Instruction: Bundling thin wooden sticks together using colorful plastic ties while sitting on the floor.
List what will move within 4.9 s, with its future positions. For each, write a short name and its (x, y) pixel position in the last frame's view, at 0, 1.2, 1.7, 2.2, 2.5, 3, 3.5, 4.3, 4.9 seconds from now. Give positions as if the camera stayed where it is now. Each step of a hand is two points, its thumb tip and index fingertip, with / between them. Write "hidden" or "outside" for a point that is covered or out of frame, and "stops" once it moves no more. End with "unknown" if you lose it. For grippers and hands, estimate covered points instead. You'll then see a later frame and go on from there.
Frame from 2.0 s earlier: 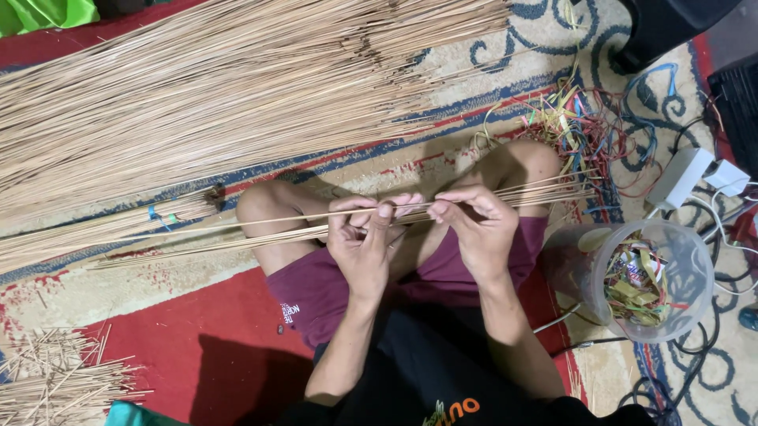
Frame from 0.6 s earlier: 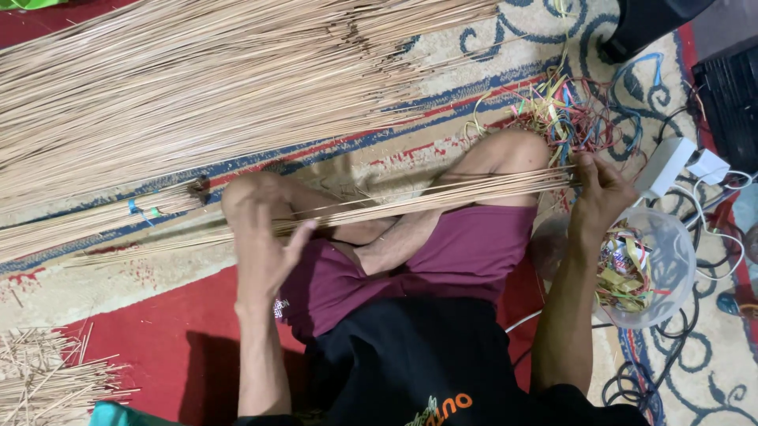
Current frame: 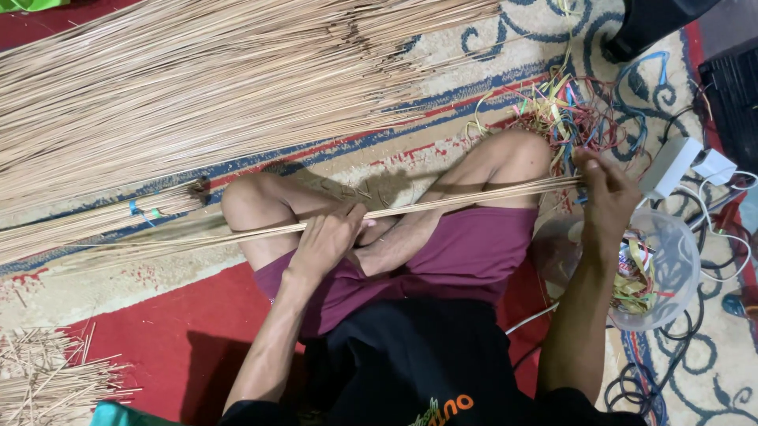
small bunch of thin wooden sticks: (332, 221) (328, 254) (334, 253) (353, 246) stops
single thin wooden stick: hidden hidden hidden hidden hidden (394, 9) (513, 92) (482, 145) (503, 179)
left hand: (359, 224)/(353, 220) (390, 239)/(376, 241) (389, 261)/(385, 234) (227, 68)/(199, 31) (232, 63)/(221, 43) (203, 68)/(197, 60) (281, 136)/(268, 129) (217, 183)/(219, 176) (349, 222)/(349, 222)
right hand: (588, 159)/(582, 150) (433, 230)/(451, 229) (401, 157)/(400, 147) (329, 43)/(327, 24) (334, 41)/(335, 42) outside (628, 49)/(607, 23) (572, 105)/(553, 133) (421, 194)/(407, 203)

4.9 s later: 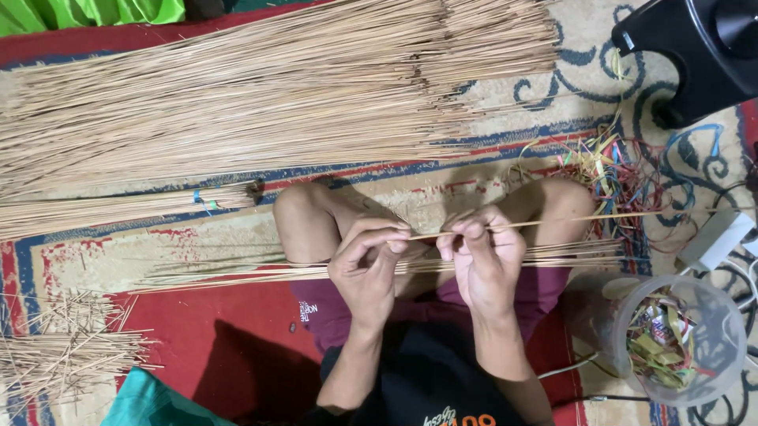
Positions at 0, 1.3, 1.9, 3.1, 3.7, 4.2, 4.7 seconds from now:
single thin wooden stick: (557, 220) (510, 210) (532, 214) (489, 228) (460, 225) (457, 217) (437, 211)
left hand: (408, 237)/(407, 237) (404, 248)/(414, 255) (394, 242)/(400, 238) (387, 221)/(410, 231) (385, 217)/(408, 225) (378, 210)/(399, 213) (369, 210)/(391, 213)
right hand: (475, 223)/(458, 230) (471, 222)/(453, 235) (463, 224)/(440, 233) (459, 215)/(456, 193) (455, 213)/(456, 196) (464, 206)/(475, 179) (467, 200)/(486, 167)

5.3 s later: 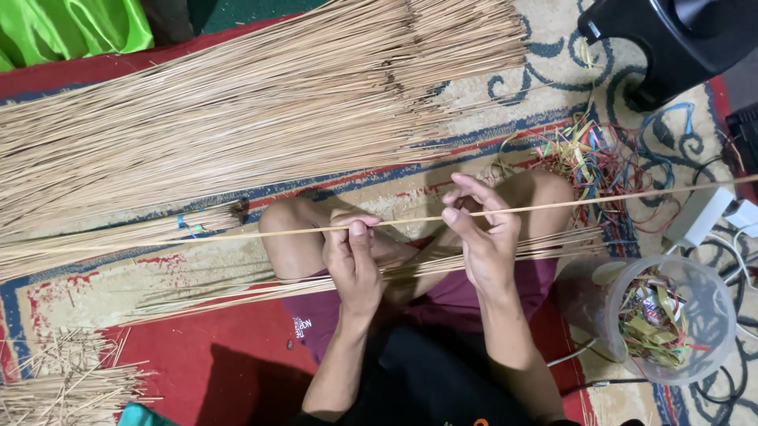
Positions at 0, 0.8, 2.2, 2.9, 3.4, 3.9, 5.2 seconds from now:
single thin wooden stick: (391, 222) (378, 229) (346, 226) (317, 234) (284, 246) (283, 239) (253, 237)
left hand: (352, 219)/(374, 222) (349, 225)/(372, 228) (333, 224)/(347, 223) (345, 224)/(361, 221) (337, 230)/(354, 225) (364, 224)/(378, 225) (397, 223)/(389, 223)
right hand: (439, 210)/(454, 178) (447, 216)/(447, 196) (458, 206)/(453, 202) (455, 205)/(450, 207) (460, 205)/(446, 206) (493, 205)/(467, 209) (475, 223)/(439, 221)

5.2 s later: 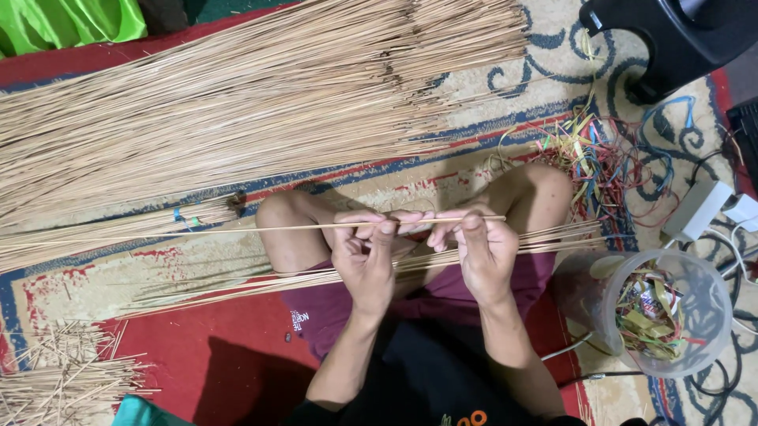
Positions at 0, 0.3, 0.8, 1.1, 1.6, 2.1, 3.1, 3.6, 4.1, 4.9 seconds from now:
single thin wooden stick: (249, 230) (247, 242) (249, 242) (256, 222) (250, 229) (344, 224) (396, 226) (436, 214) stops
left hand: (394, 216)/(386, 216) (388, 212)/(378, 213) (379, 220)/(370, 223) (376, 224)/(372, 225) (378, 221)/(368, 223) (260, 230)/(251, 220) (253, 228)/(256, 246) (300, 174)/(300, 178) (315, 113)/(313, 111) (296, 110)/(313, 117)
right hand: (473, 216)/(437, 214) (516, 214)/(468, 206) (481, 221)/(459, 214) (450, 233)/(443, 235) (472, 224)/(461, 214) (615, 198)/(614, 193) (593, 192)/(597, 182) (477, 117)/(478, 107) (384, 91)/(377, 85) (566, 59)/(546, 81)

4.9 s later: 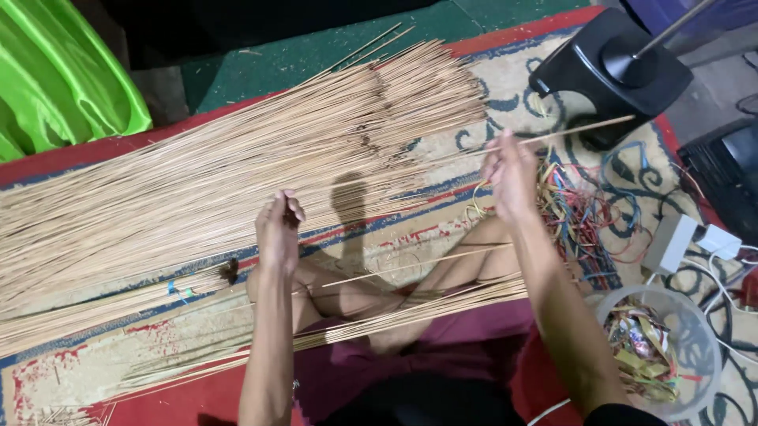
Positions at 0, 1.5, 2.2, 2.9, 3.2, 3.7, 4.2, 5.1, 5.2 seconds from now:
single thin wooden stick: (462, 156) (549, 245) (476, 263) (538, 260) (568, 247) (566, 250) (569, 245) (568, 256) (553, 256)
left hand: (277, 192)/(293, 196) (299, 305)/(313, 289) (355, 297)/(368, 295) (366, 296)/(381, 295) (369, 312)/(386, 293) (323, 321)/(375, 306) (315, 313)/(350, 315) (378, 297)/(376, 290) (378, 296)/(382, 294)
right hand: (506, 129)/(493, 148) (451, 260)/(444, 264) (462, 257)/(451, 261) (450, 277)/(435, 282) (449, 275)/(443, 276) (444, 281)/(439, 282) (445, 280)/(441, 280) (428, 283)/(417, 289) (425, 283)/(417, 290)

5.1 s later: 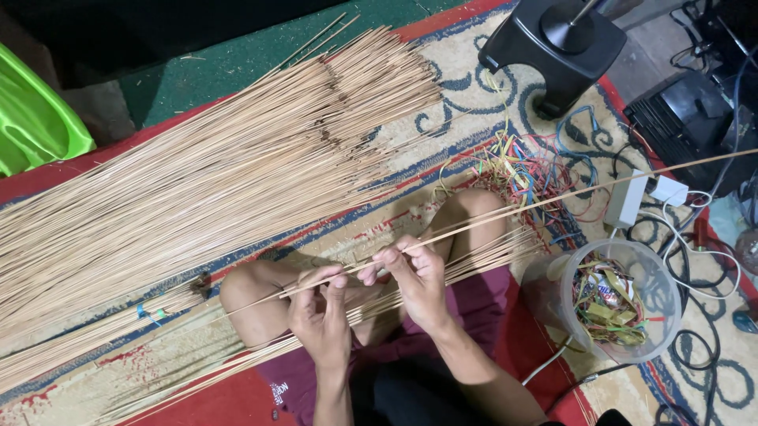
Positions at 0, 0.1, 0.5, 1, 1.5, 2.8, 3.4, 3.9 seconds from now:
single thin wooden stick: (515, 209) (502, 211) (515, 217) (478, 238) (492, 230) (490, 226) (469, 245) (464, 249)
left hand: (340, 273)/(337, 267) (339, 272)/(344, 271) (338, 271)/(338, 277) (338, 268)/(347, 273) (322, 276)/(334, 275) (324, 282)/(332, 285) (321, 278)/(332, 284) (340, 266)/(346, 267)
right hand: (386, 253)/(378, 261) (384, 253)/(378, 262) (373, 260)/(371, 269) (372, 262)/(364, 264) (374, 265)/(362, 266) (370, 278)/(354, 275) (363, 276)/(352, 272) (387, 261)/(377, 261)

